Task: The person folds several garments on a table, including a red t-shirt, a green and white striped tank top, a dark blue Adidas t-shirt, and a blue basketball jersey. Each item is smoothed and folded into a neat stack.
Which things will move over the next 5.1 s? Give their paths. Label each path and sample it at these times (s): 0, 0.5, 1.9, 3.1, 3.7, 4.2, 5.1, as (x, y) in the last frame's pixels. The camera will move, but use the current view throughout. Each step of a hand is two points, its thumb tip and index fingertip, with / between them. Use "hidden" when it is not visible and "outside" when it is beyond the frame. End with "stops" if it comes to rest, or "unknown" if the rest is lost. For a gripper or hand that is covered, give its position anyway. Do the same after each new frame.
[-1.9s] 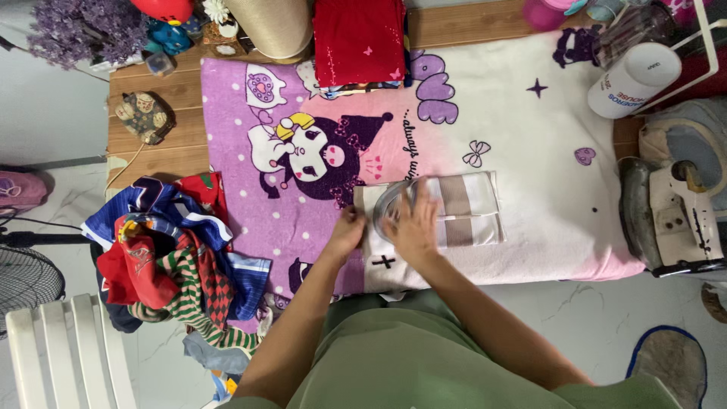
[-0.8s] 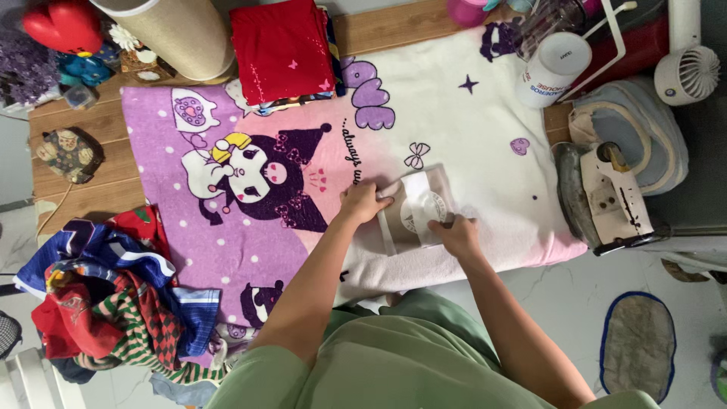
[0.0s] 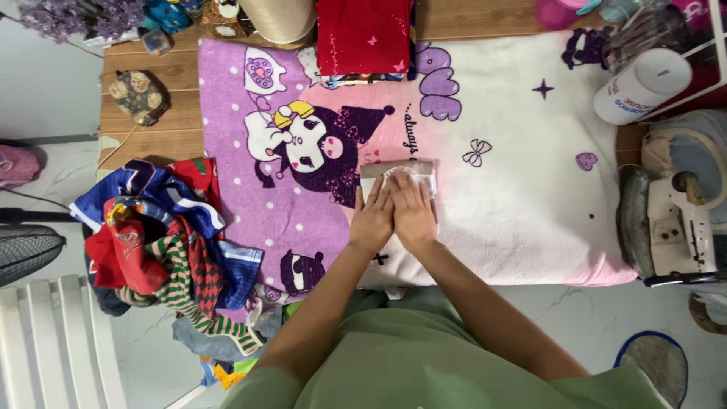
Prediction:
brown and white striped shirt: (398, 193) (400, 192) (362, 20) (355, 32) stops
red t-shirt with race car print: (125, 256) (125, 256) (125, 256) (125, 256) (119, 249) (50, 235) (408, 136)
left hand: (393, 209)/(393, 183) (395, 195)/(382, 165) (329, 36)/(324, 24) (184, 249)/(150, 235) (140, 287)/(137, 275) (85, 233)/(76, 210) (350, 219)/(338, 208)
right hand: (398, 201)/(394, 174) (406, 191)/(422, 166) (397, 35)/(400, 15) (258, 196)/(251, 170) (175, 306)/(171, 288) (86, 192)/(78, 202) (516, 48)/(508, 64)

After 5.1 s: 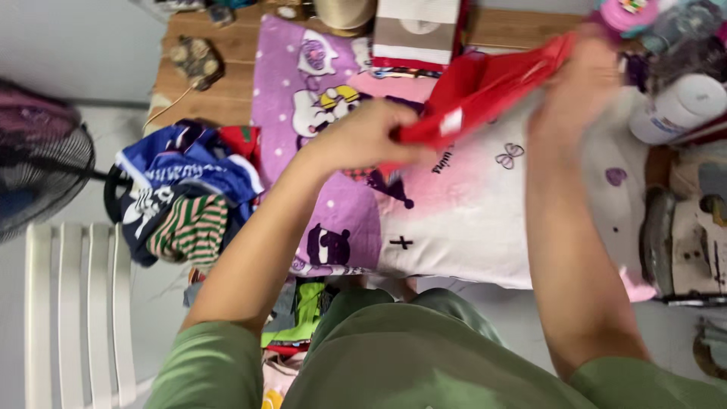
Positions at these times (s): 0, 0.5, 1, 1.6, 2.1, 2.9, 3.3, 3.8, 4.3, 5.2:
red t-shirt with race car print: (483, 93) (424, 154) (505, 34) (396, 167) (396, 174) (427, 125) (424, 166) (417, 197) (423, 182) (421, 197)
left hand: (427, 154)/(414, 146) (434, 89)/(426, 74) (371, 52)/(370, 32) (334, 219)/(312, 217) (350, 228)/(345, 223) (334, 157)/(318, 159) (342, 231)/(342, 225) (307, 261)/(306, 253) (383, 195)/(382, 170) (352, 130)/(349, 133)
right hand: (593, 28)/(581, 43) (475, 181)/(476, 164) (696, 104)/outside (476, 185)/(499, 172) (495, 198)/(501, 202) (572, 166)/(571, 164) (508, 210)/(512, 219) (514, 239)/(529, 231) (403, 212)/(404, 186) (506, 125)/(506, 118)

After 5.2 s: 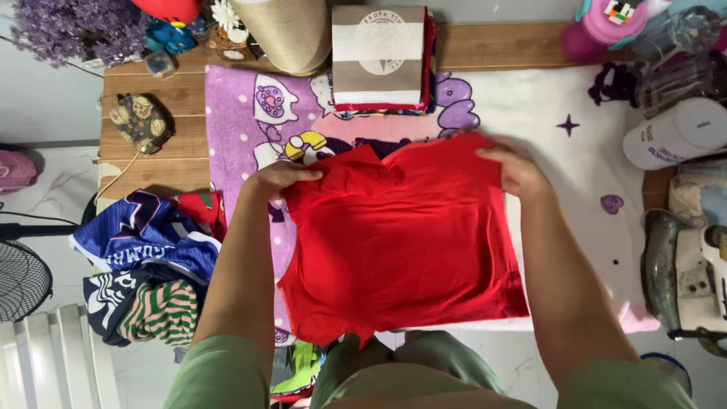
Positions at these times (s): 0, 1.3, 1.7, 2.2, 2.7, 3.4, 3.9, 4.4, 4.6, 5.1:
left hand: (315, 171)/(313, 169) (347, 168)/(348, 150) (326, 174)/(309, 151) (323, 211)/(312, 188) (314, 210)/(300, 187) (311, 249)/(296, 226) (287, 299)/(273, 295) (365, 270)/(361, 243) (333, 267)/(324, 241) (367, 238)/(367, 208)
right hand: (485, 151)/(485, 139) (396, 189)/(395, 174) (440, 163)/(450, 134) (503, 211)/(504, 215) (511, 203)/(532, 204) (506, 236)/(523, 219) (524, 288)/(531, 300) (379, 280)/(377, 254) (430, 270)/(437, 241) (398, 244)/(399, 217)

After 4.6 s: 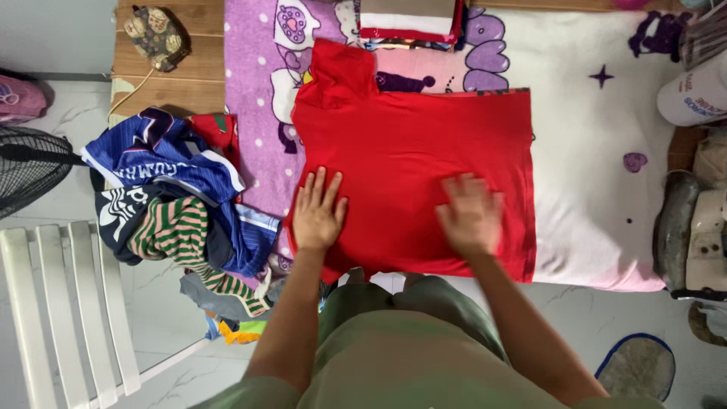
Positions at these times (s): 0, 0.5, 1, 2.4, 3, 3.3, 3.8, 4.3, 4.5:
left hand: (344, 198)/(337, 172) (379, 173)/(383, 141) (305, 154)/(294, 139) (312, 192)/(307, 183) (366, 169)/(359, 141) (331, 149)/(316, 124) (384, 134)/(381, 105) (329, 96)/(306, 66) (322, 98)/(319, 88)
right hand: (440, 210)/(451, 180) (410, 182)/(414, 154) (471, 156)/(487, 129) (390, 181)/(396, 149) (389, 178)/(386, 150) (476, 148)/(490, 122) (424, 134)/(425, 106) (490, 112)/(495, 98) (508, 123)/(504, 112)

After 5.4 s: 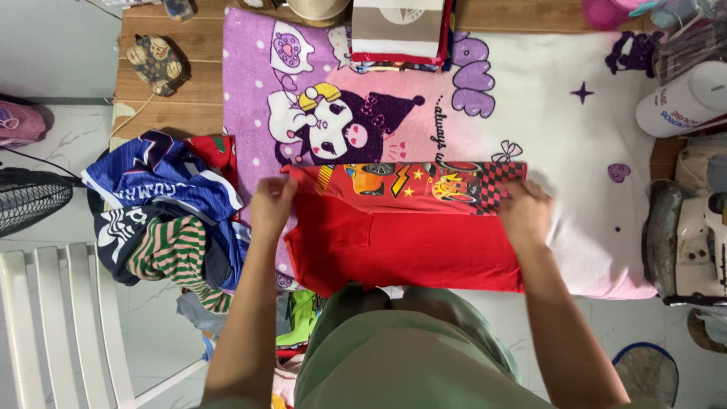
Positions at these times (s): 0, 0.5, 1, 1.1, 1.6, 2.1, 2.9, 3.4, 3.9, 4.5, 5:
red t-shirt with race car print: (406, 225) (407, 219) (405, 218) (406, 219) (412, 222) (408, 186) (405, 167) (401, 178) stops
left hand: (296, 185)/(287, 189) (276, 176)/(267, 166) (348, 186)/(336, 160) (324, 183)/(308, 158) (317, 195)/(309, 186) (300, 155)/(297, 145) (326, 210)/(290, 202) (324, 209)/(301, 184) (353, 200)/(343, 171) (365, 206)/(358, 176) (303, 269)/(318, 229)
right hand: (506, 202)/(498, 189) (454, 193)/(454, 176) (425, 186)/(430, 160) (460, 180)/(472, 154) (517, 180)/(524, 185) (538, 140)/(541, 138) (509, 202)/(518, 215) (468, 202)/(484, 191) (443, 201)/(453, 173) (400, 215)/(395, 189) (485, 248)/(492, 211)

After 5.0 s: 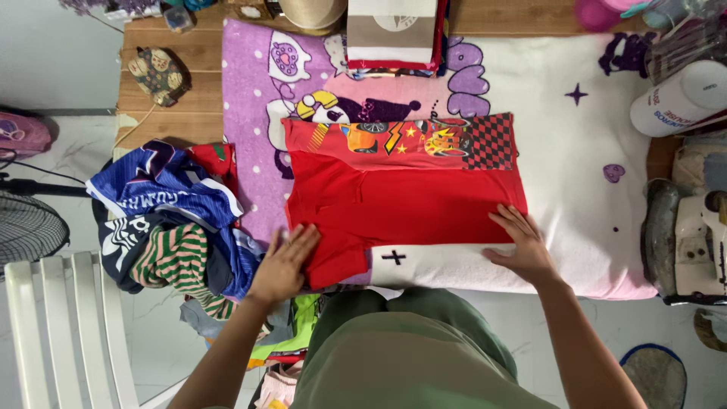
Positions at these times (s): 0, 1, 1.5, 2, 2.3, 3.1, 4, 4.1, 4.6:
red t-shirt with race car print: (403, 184) (404, 160) (400, 162) (410, 159) (407, 159) (404, 162) (400, 210) (400, 212) (409, 214)
left hand: (303, 273)/(317, 233) (320, 158)/(313, 154) (320, 139)/(314, 139) (349, 160)/(348, 148) (380, 175)/(374, 145) (355, 161)/(341, 133) (304, 203)/(290, 197) (301, 206)/(286, 200) (307, 240)/(297, 233)
right hand: (484, 251)/(490, 214) (507, 155)/(510, 160) (498, 157)/(507, 160) (475, 153)/(480, 142) (403, 176)/(407, 149) (438, 164)/(443, 142) (510, 201)/(524, 210) (506, 204)/(523, 205) (358, 207)/(370, 195)

